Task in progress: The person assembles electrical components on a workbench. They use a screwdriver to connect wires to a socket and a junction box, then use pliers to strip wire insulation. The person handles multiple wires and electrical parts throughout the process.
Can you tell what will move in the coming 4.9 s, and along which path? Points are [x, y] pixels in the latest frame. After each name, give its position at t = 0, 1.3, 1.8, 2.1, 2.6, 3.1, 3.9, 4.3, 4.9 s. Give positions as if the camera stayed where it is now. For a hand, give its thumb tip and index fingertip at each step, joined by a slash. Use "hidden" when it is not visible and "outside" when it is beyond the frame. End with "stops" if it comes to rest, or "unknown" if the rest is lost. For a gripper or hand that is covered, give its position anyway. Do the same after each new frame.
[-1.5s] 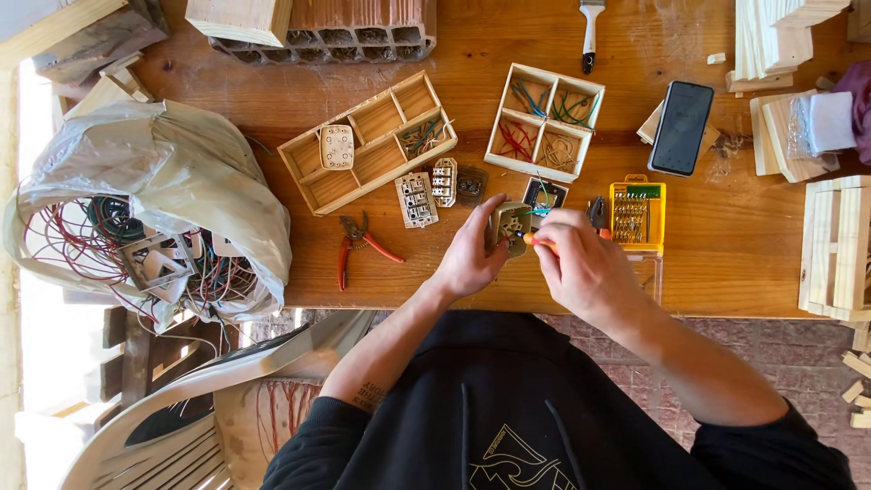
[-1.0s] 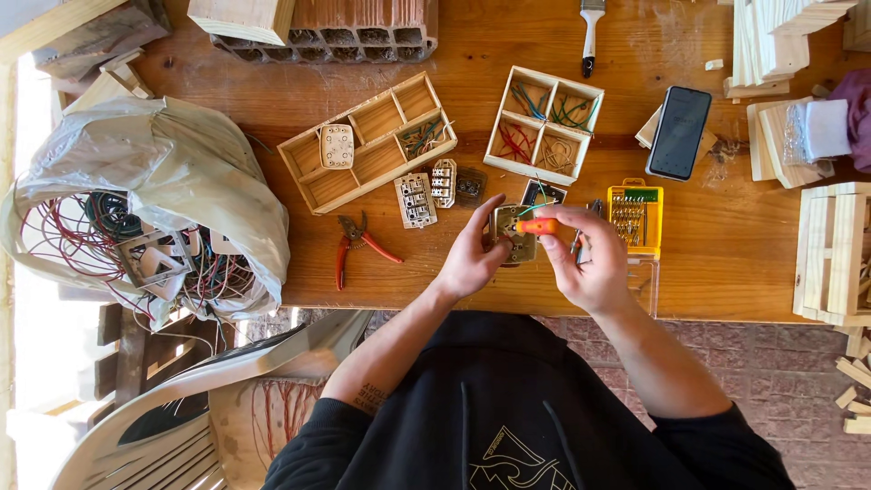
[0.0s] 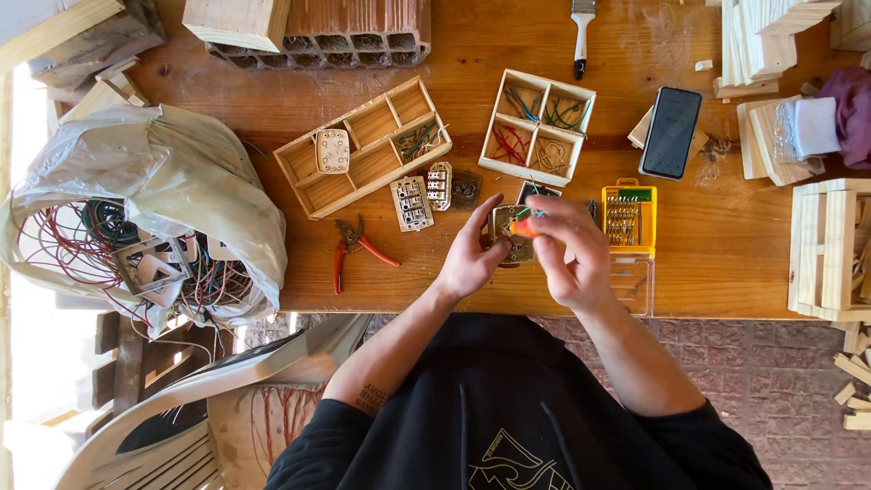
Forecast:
orange-red screwdriver: [523, 227] [497, 227] [532, 201] [497, 207] [484, 228] stops
beige socket box with green wire: [512, 235] [485, 226] [457, 217] [445, 208] [459, 204] [451, 201] [449, 207] [447, 218] [441, 221]
left hand: [507, 248]/[502, 198] [483, 242]/[476, 194] [456, 229]/[440, 185] [442, 220]/[428, 178] [455, 213]/[447, 175] [447, 210]/[442, 175] [443, 216]/[439, 180] [440, 225]/[437, 190] [434, 231]/[431, 194]
right hand: [542, 236]/[527, 227] [495, 237]/[502, 221] [540, 214]/[548, 203] [486, 236]/[486, 234] [470, 240]/[474, 236] [536, 109]/[535, 120] [535, 117]/[539, 128] [510, 117]/[514, 125] [510, 114]/[515, 118]

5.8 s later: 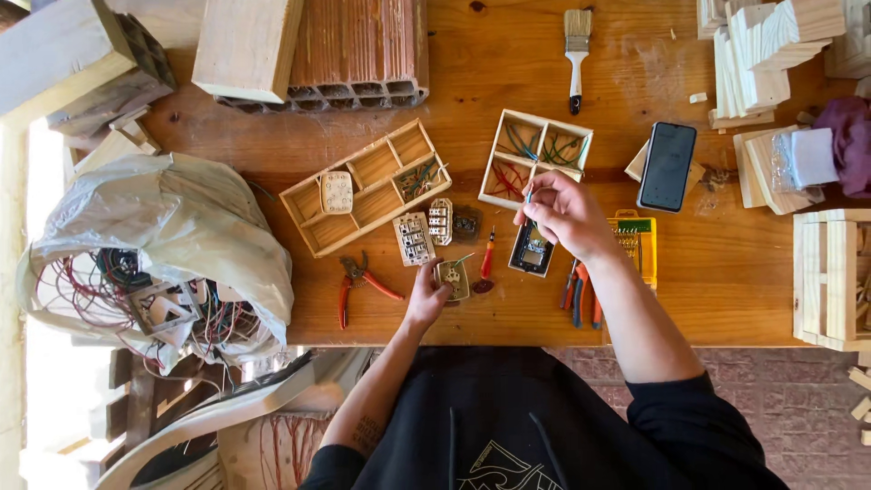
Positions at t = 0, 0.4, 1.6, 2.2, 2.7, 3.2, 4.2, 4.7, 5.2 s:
beige socket box with green wire: [452, 280] [458, 280] [456, 320] stops
short blue-green wire: [529, 195] [533, 227] [506, 281] [505, 281] [506, 285] [509, 269] [510, 263] stops
left hand: [452, 291]/[446, 260] [455, 290]/[439, 262] [486, 278]/[490, 279] [489, 284]/[493, 278] [496, 284]/[495, 288] [499, 273]/[493, 270] [504, 273]/[500, 264] [504, 267]/[501, 262] [494, 263]/[493, 260]
right hand: [526, 211]/[522, 197] [531, 232]/[526, 226] [509, 292]/[500, 271] [506, 287]/[505, 275] [507, 288]/[511, 284] [509, 272]/[519, 270] [524, 259]/[522, 264] [516, 277]/[516, 256] [525, 257]/[525, 267]

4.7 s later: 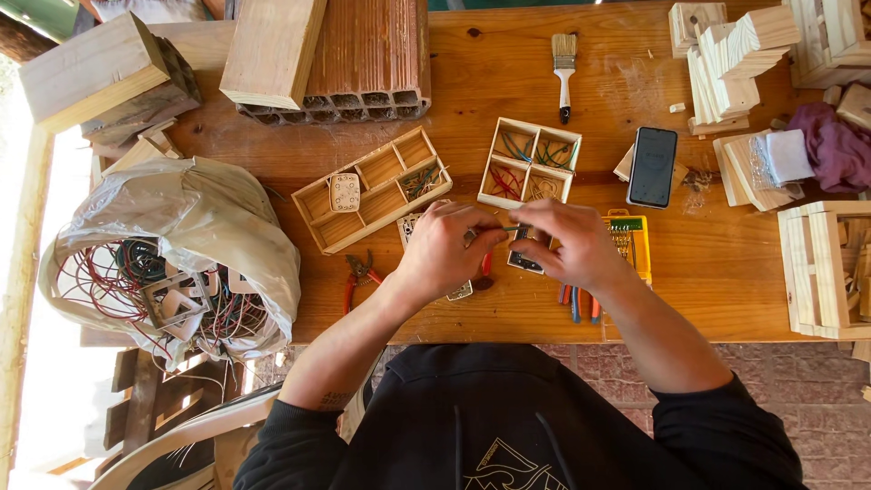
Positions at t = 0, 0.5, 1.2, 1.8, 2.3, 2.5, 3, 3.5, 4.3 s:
beige socket box with green wire: [460, 289] [460, 289] [460, 289] [459, 279] [466, 274] [476, 264] stops
short blue-green wire: [510, 227] [507, 227] [502, 228] [523, 221] [515, 238] [495, 263] [489, 265] stops
left hand: [501, 233]/[499, 230] [492, 231]/[491, 230] [465, 233]/[457, 230] [481, 298]/[439, 271] [467, 288]/[451, 270] [477, 285]/[459, 259] [486, 288]/[466, 258] stops
right hand: [513, 240]/[512, 221] [521, 226]/[521, 237] [505, 231]/[506, 236] [519, 227]/[517, 225] [512, 243]/[510, 234] [497, 262]/[493, 260] [496, 262]/[492, 260] [494, 262]/[493, 255] [489, 257]/[486, 251]

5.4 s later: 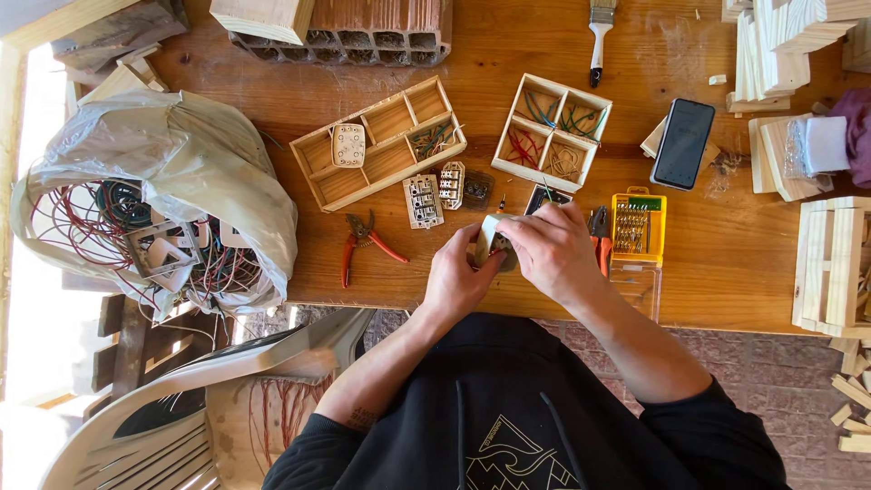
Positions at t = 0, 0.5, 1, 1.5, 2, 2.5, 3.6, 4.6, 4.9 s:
beige socket box with green wire: [491, 238] [489, 239] [489, 235] [490, 236] [494, 239] [494, 235] [482, 254] stops
short blue-green wire: hidden hidden hidden hidden hidden [507, 227] [534, 224] [541, 235] [542, 236]
left hand: [500, 255]/[479, 225] [497, 254]/[477, 225] [497, 251]/[476, 223] [497, 252]/[477, 222] [501, 252]/[485, 222] [501, 249]/[483, 219] [483, 232]/[491, 224] [529, 250]/[531, 258] [527, 248]/[537, 253]
right hand: [506, 229]/[497, 222] [505, 228]/[494, 219] [505, 227]/[498, 218] [507, 229]/[500, 221] [508, 230]/[501, 224] [514, 222]/[510, 218] [540, 222]/[535, 216] [546, 231]/[541, 225] [547, 229]/[542, 222]

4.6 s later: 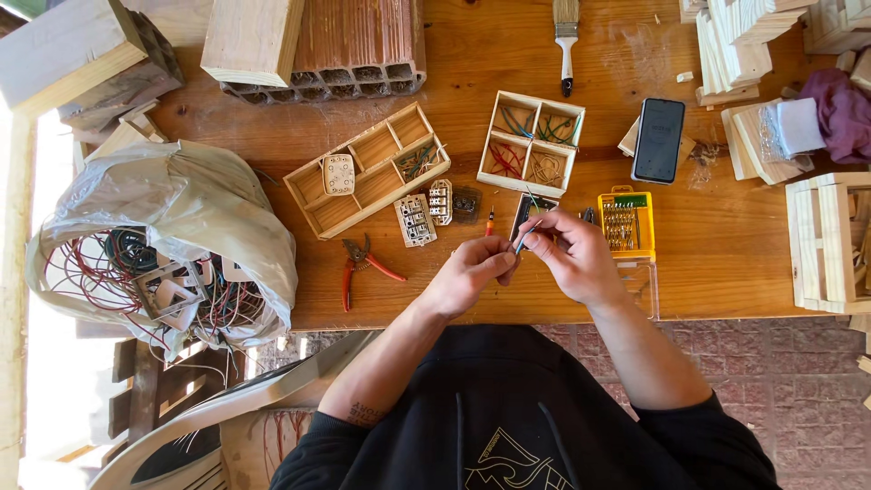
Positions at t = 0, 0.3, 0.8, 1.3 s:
short blue-green wire: [523, 240] [523, 240] [541, 256] [537, 260]
left hand: [514, 255]/[517, 263] [511, 254]/[522, 258] [447, 255]/[545, 272] [524, 275]/[529, 281]
right hand: [526, 235]/[520, 230] [526, 233]/[521, 227] [547, 253]/[538, 247] [535, 260]/[529, 253]

